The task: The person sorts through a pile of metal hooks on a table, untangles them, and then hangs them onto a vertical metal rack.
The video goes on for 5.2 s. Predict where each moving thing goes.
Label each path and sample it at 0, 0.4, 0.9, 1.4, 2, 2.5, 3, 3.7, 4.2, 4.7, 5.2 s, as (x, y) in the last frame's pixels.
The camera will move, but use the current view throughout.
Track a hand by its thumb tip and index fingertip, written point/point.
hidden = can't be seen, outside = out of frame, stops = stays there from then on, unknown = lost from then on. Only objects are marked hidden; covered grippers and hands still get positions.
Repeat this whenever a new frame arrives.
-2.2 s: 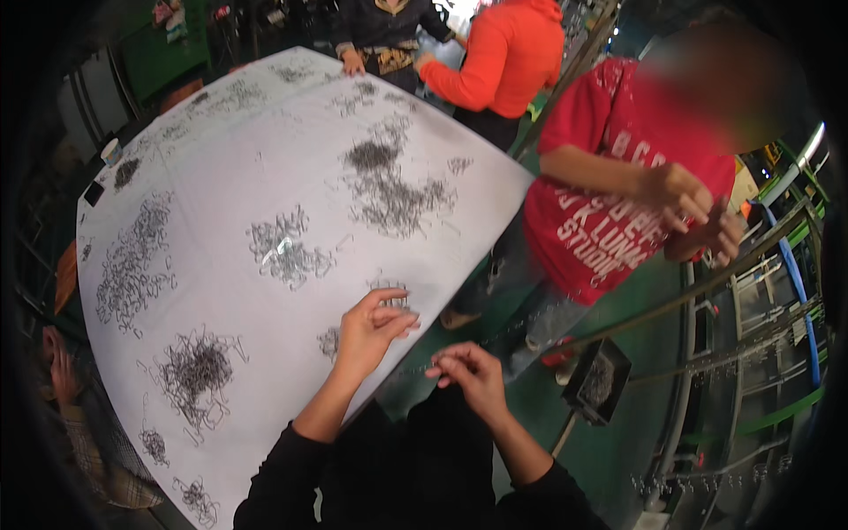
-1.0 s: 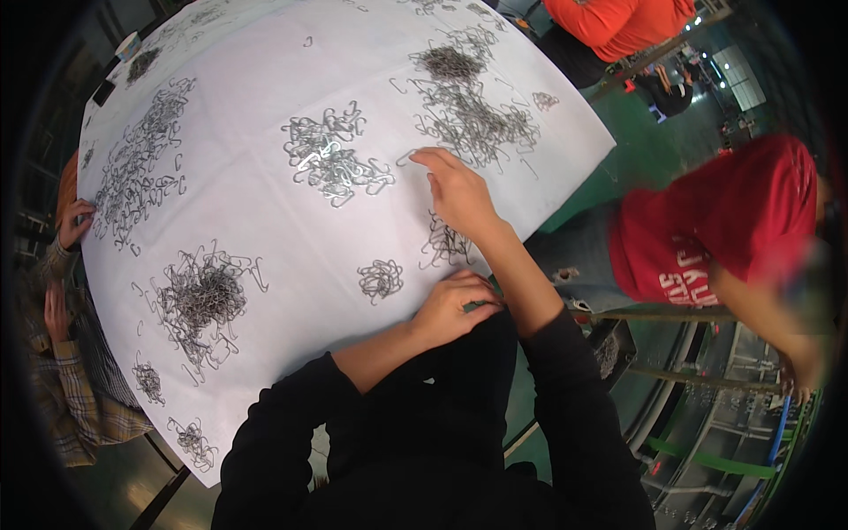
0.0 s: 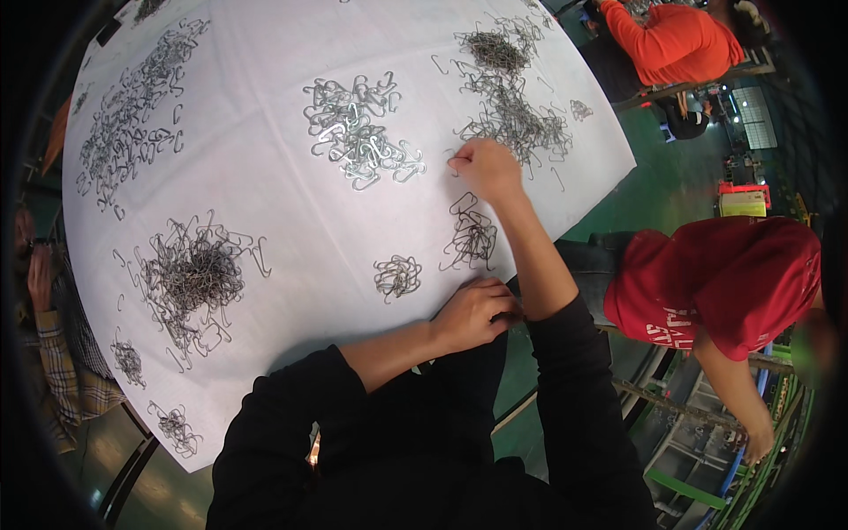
chain of linked metal hooks: hidden (534, 316) hidden hidden hidden hidden hidden hidden hidden (479, 303) (483, 300)
thin wire hook: (452, 159) (512, 200) (540, 208) (532, 204) (556, 227) (529, 217) (529, 203) (534, 204) (532, 205) (525, 185) (499, 302)
left hand: (512, 320)/(518, 314) (513, 320)/(517, 313) (511, 317)/(516, 312) (510, 320)/(516, 313) (506, 302)/(510, 295) (502, 305)/(506, 298) (508, 316)/(514, 310) unknown
right hand: (456, 163)/(462, 162) (525, 201)/(521, 192) (545, 219)/(548, 214) (533, 218)/(536, 212) (556, 235)/(546, 239) (536, 220)/(530, 215) (535, 208)/(528, 204) (540, 213)/(544, 211) (536, 216)/(536, 213) (523, 197)/(524, 194) (505, 301)/(507, 298)

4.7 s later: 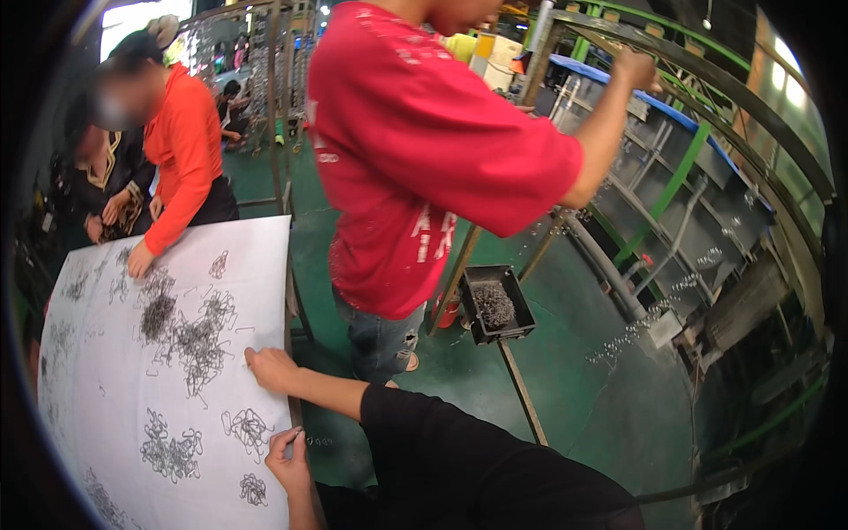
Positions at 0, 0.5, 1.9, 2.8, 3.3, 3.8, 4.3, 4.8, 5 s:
chain of linked metal hooks: (315, 441) (305, 443) (313, 441) (315, 452) (303, 427) (316, 414) (307, 415) stops
thin wire hook: (246, 358) (304, 435) hidden hidden hidden hidden hidden hidden hidden
thin wire hook: hidden hidden hidden hidden hidden (242, 349) (264, 373) (295, 399) (293, 396)
left hand: (300, 437)/(298, 432) (309, 440)/(305, 437) (274, 442)/(266, 435) (295, 426)/(290, 426) (301, 434)/(295, 432) (310, 430)/(304, 426) (302, 426)/(296, 423) stops
right hand: (255, 364)/(254, 360) (304, 430)/(307, 426) (320, 413)/(318, 410) (314, 433)/(317, 428) (304, 398)/(303, 388) (245, 352)/(250, 346) (260, 367)/(262, 367) (299, 411)/(300, 407) (297, 406)/(298, 402)

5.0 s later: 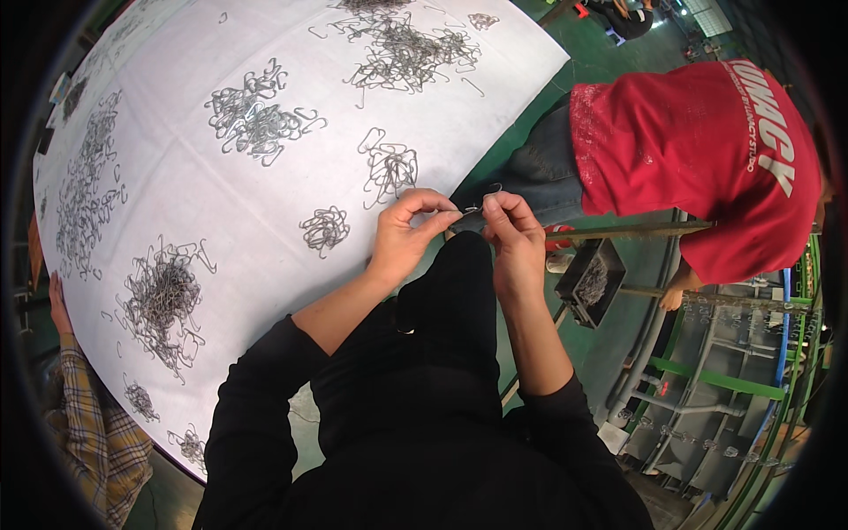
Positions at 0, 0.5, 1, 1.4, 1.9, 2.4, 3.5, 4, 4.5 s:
chain of linked metal hooks: (469, 213) (468, 214) (467, 218) (453, 229) (452, 223) (460, 214) (480, 222) (486, 225) (487, 227)
shiny flat metal hook: (315, 125) (315, 125) (330, 113) (341, 105) (457, 207) (460, 211) hidden hidden hidden
left hand: (449, 217)/(446, 209) (323, 128)/(315, 117) (320, 117)/(292, 111) (325, 116)/(324, 111) (448, 209)/(450, 201) (448, 214)/(452, 204) (464, 225)/(465, 219) stops
right hand: (487, 201)/(488, 198) (504, 212)/(509, 210) (490, 214)/(498, 211) (476, 225)/(481, 223) (454, 226)/(459, 223) (448, 224)/(453, 221) (433, 99)/(421, 92) (386, 113)/(358, 101) (407, 78)/(391, 72)

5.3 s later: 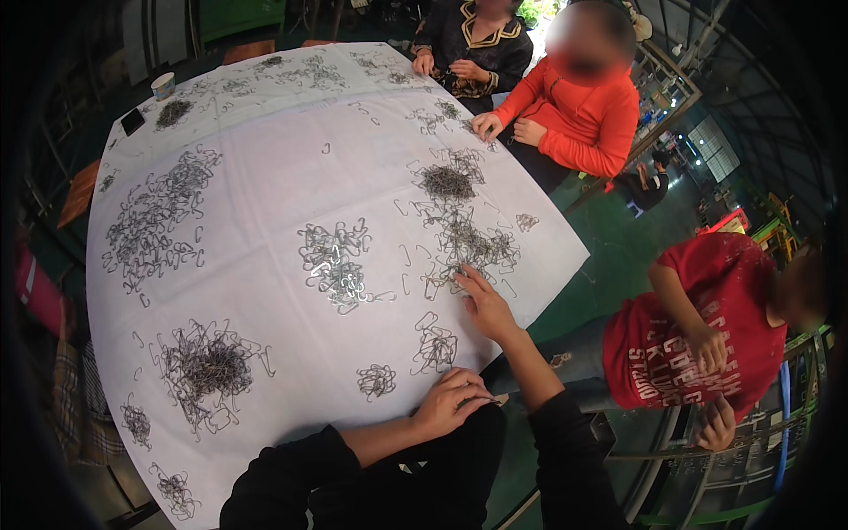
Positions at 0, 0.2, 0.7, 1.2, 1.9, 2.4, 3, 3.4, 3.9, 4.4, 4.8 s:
thin wire hook: hidden hidden hidden hidden hidden hidden (430, 268) (376, 358) stops
thin wire hook: (405, 284) (405, 284) (405, 284) (405, 284) (405, 284) (405, 284) (405, 284) (405, 284) (400, 286) (509, 369) (504, 390)
right hand: (470, 301)/(456, 277) (483, 301)/(474, 279) (615, 436)/(620, 441) (555, 379)/(571, 375) (460, 286)/(445, 275) (430, 247)/(432, 246) (438, 272)/(440, 267) (385, 361)/(378, 348) (399, 288)/(411, 285) (515, 370)/(511, 367) (507, 387)/(504, 387)

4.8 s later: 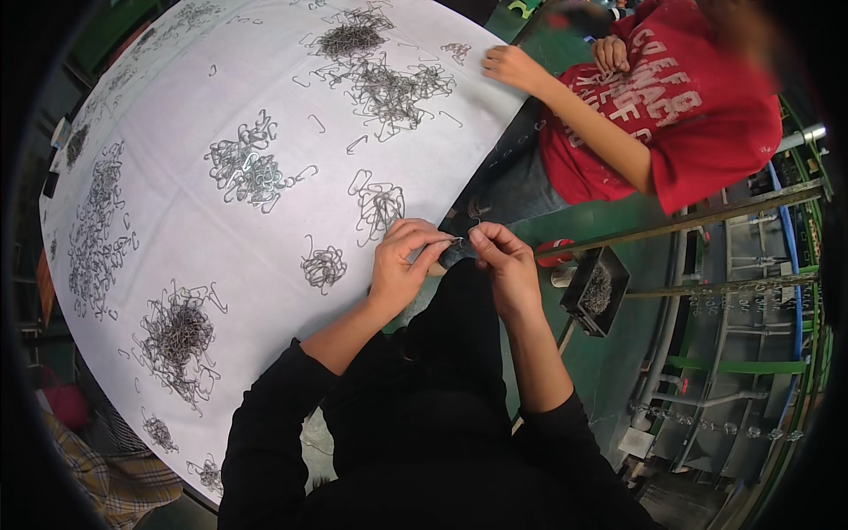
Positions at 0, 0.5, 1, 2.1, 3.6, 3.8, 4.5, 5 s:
chain of linked metal hooks: (456, 242) (453, 243) (445, 243) (425, 276) hidden hidden hidden hidden
shiny flat metal hook: (306, 172) (306, 172) (313, 178) (453, 256) hidden hidden hidden hidden
thin wire hook: (317, 123) (317, 123) (317, 123) (317, 123) (314, 134) (349, 138) (408, 167) (408, 167)
left hand: (441, 245)/(445, 239) (396, 208)/(388, 188) (314, 184)/(308, 178) (450, 245)/(455, 242) (445, 261)/(443, 251) stops
right hand: (473, 231)/(471, 231) (484, 234)/(485, 233) (472, 233)/(473, 233) (448, 263)/(452, 256) (324, 136)/(331, 129) (362, 140)/(360, 138) stops

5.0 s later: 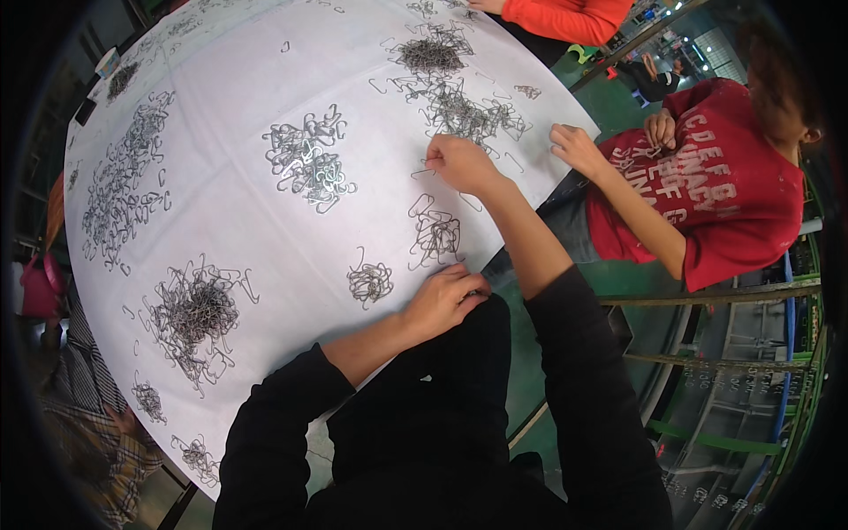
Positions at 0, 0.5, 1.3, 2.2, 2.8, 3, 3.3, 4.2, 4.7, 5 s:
chain of linked metal hooks: hidden (490, 292) (486, 294) (489, 297) (478, 307) (477, 308) (475, 311) (479, 300) (497, 296) (506, 295)
thin wire hook: (431, 163) (507, 275) hidden hidden hidden hidden hidden hidden hidden hidden
shiny flat metal hook: hidden hidden hidden hidden (304, 187) (301, 199) (299, 195) (483, 289) (494, 295) (505, 294)
thin wire hook: (420, 172) (420, 172) (420, 172) (420, 172) (420, 172) (420, 172) (420, 172) (420, 172) (419, 171) (475, 199)
left hand: (483, 298)/(485, 292) (480, 293)/(489, 277) (432, 239)/(434, 226) (332, 195)/(308, 187) (310, 194)/(301, 192) (308, 199)/(301, 196) (300, 199)/(295, 194) (474, 298)/(473, 289) (482, 303)/(481, 296) (484, 301)/(484, 294)
right hand: (430, 168)/(434, 159) (507, 277)/(504, 280) (511, 289)/(513, 288) (512, 294)/(517, 292) (500, 302)/(506, 300) (500, 303)/(505, 300) (496, 304)/(501, 302) (492, 294)/(498, 288) (423, 172)/(428, 165) (477, 204)/(479, 203)

